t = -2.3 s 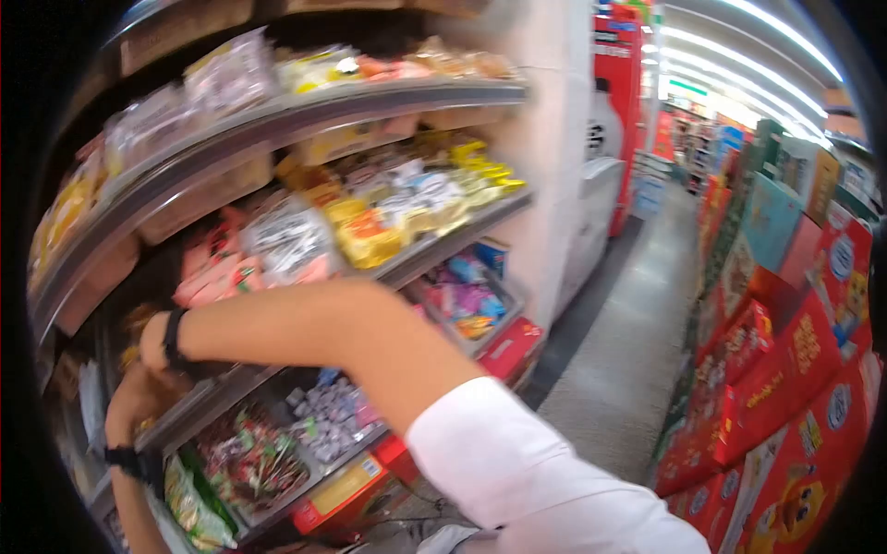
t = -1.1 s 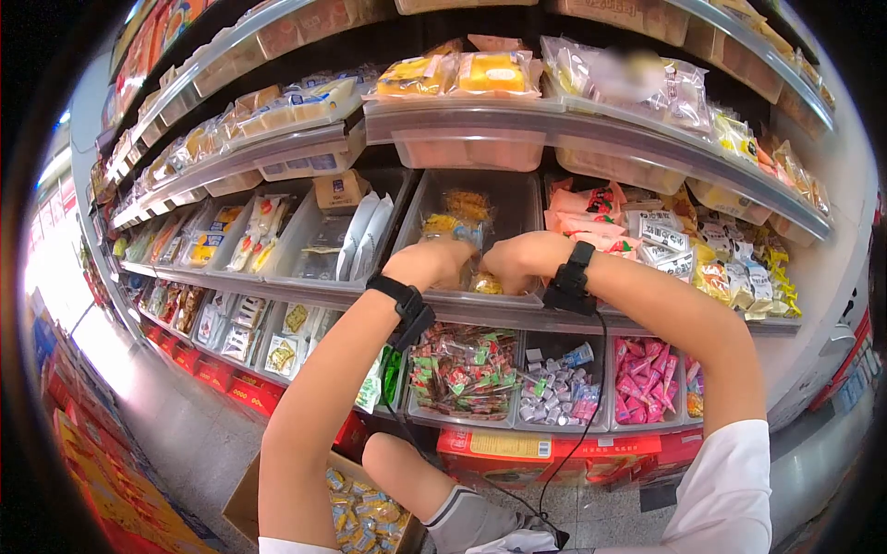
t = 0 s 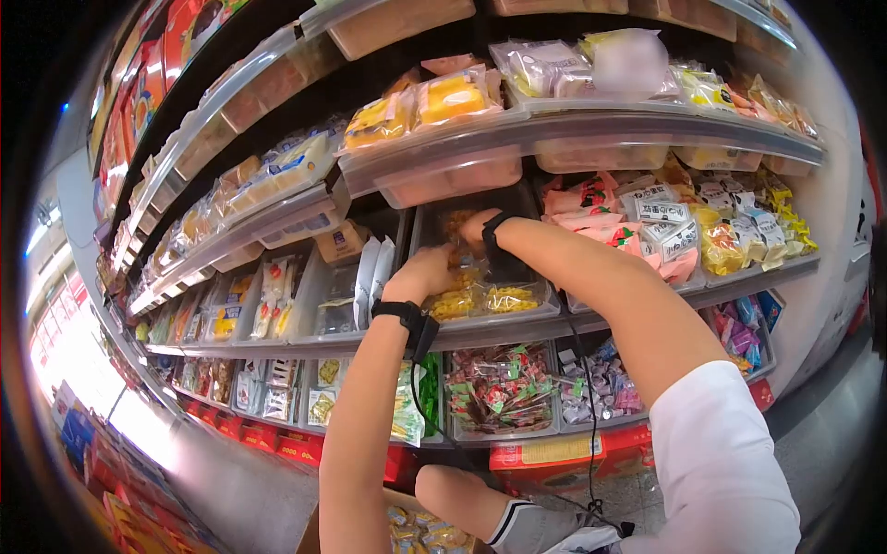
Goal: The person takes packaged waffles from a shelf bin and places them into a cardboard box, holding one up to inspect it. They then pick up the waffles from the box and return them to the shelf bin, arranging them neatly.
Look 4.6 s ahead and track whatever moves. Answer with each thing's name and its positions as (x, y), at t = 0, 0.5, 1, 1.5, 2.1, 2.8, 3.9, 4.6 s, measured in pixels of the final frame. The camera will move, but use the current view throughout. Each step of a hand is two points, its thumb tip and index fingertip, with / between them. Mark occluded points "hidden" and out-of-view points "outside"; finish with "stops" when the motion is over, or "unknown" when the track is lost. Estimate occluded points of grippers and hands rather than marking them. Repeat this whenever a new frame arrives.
bunch of packaged waffles: (459, 247) (464, 258) (464, 245) (461, 244) (455, 249) (456, 267) hidden hidden
right hand: (481, 258)/(477, 243) (478, 243)/(463, 241) (487, 224)/(485, 219) (471, 225)/(468, 216) (456, 235)/(454, 225) (443, 231)/(456, 208) outside/(426, 550) outside

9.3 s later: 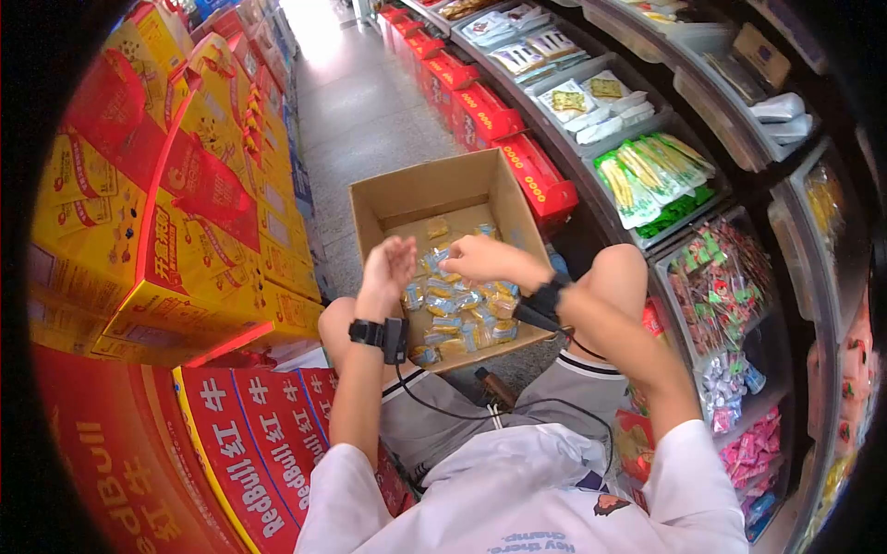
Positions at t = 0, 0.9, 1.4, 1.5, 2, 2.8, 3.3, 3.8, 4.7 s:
stack of packaged waffles: hidden (449, 337) (449, 337) (449, 337) (449, 335) (457, 334) (446, 322) (443, 312) (451, 268)
left hand: (399, 243)/(399, 241) (429, 346)/(425, 343) (431, 349)/(428, 346) (434, 343)/(432, 341) (438, 328)/(435, 330) (452, 328)/(434, 321) (454, 312)/(438, 310) (449, 302)/(432, 295) (445, 255)/(438, 270)
right hand: (446, 268)/(461, 272) (467, 324)/(467, 326) (464, 327)/(463, 330) (466, 323)/(466, 326) (471, 321)/(475, 328) (471, 319)/(477, 323) (450, 318)/(460, 321) (444, 308)/(455, 311) (451, 246)/(462, 251)

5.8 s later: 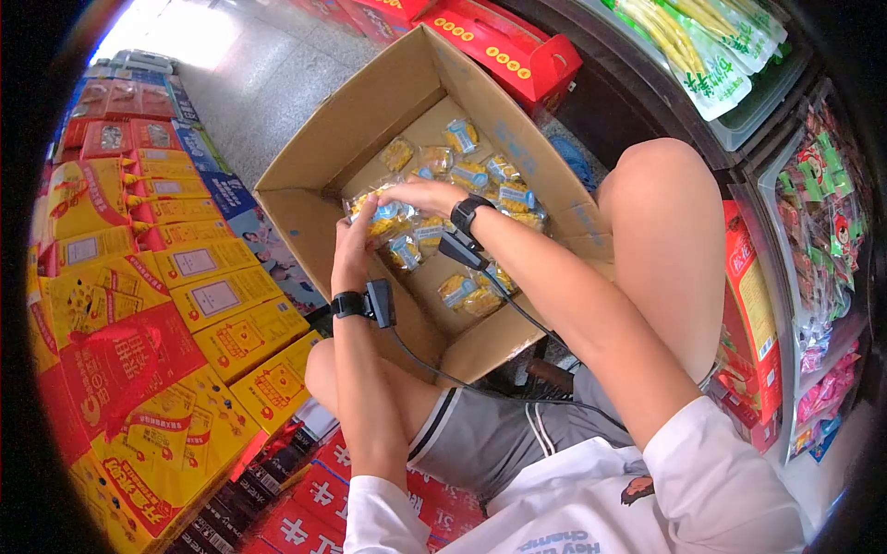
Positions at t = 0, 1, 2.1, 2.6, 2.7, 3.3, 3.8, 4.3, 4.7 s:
stack of packaged waffles: (384, 213) (454, 284) (431, 268) (389, 178) (394, 175) (402, 177) (330, 126) hidden hidden
left hand: (371, 196)/(365, 216) (439, 273)/(437, 288) (409, 257)/(428, 264) (375, 170)/(393, 176) (378, 165)/(398, 168) (375, 164)/(395, 168) (294, 148)/(320, 124) unknown
right hand: (374, 201)/(389, 193) (443, 278)/(453, 266) (412, 253)/(426, 246) (377, 162)/(388, 165) (381, 158)/(388, 164) (381, 159)/(406, 148) (302, 131)/(347, 72) unknown

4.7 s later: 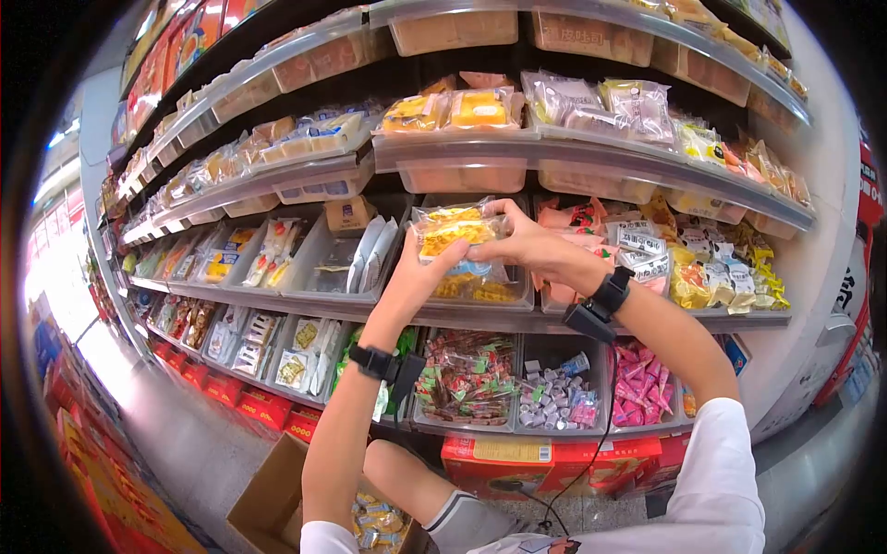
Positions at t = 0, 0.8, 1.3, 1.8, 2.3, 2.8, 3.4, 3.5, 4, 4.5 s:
stack of packaged waffles: (455, 234) (431, 248) stops
small handful of packaged waffles: hidden hidden hidden (487, 231) (493, 233) (477, 238) (480, 239) (481, 241) (485, 254) (485, 244)
left hand: (462, 248)/(438, 222) (448, 285)/(403, 222) (434, 268)/(404, 229) (431, 256)/(427, 247) (422, 277)/(410, 262) (428, 284)/(407, 263) stops
right hand: (473, 256)/(480, 216) (452, 287)/(445, 216) (447, 295)/(437, 243) (504, 257)/(498, 211) (507, 254)/(516, 211) (495, 253)/(490, 211) (473, 253)/(489, 216) (479, 260)/(490, 213) (501, 262)/(490, 238) (502, 252)/(493, 231)

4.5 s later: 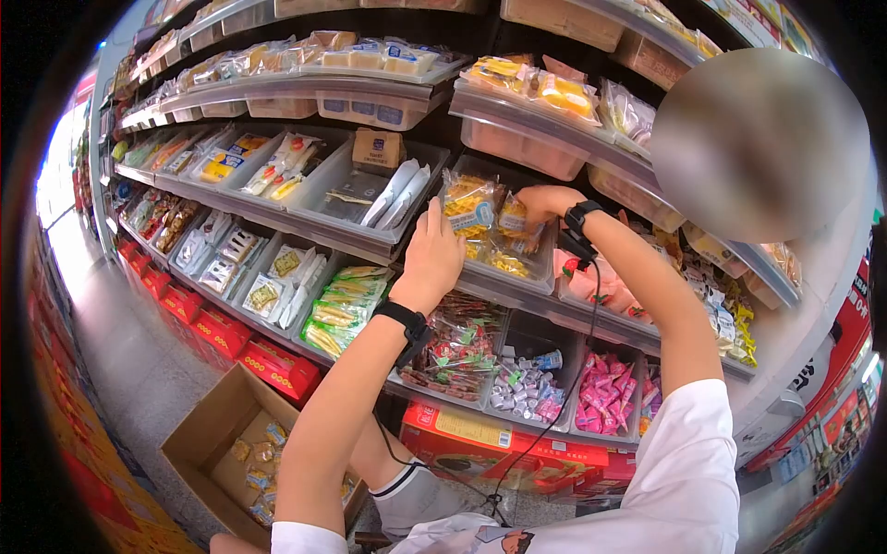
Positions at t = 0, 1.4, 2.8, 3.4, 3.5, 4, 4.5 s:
small handful of packaged waffles: (516, 220) (516, 215) (513, 235) (513, 241) (513, 245) (516, 233) (520, 226)
right hand: (532, 233)/(525, 211) (535, 226)/(539, 214) (520, 232)/(521, 222) (522, 242)/(529, 234) (524, 245)/(531, 239) (526, 208)/(526, 202) (532, 198)/(534, 198)

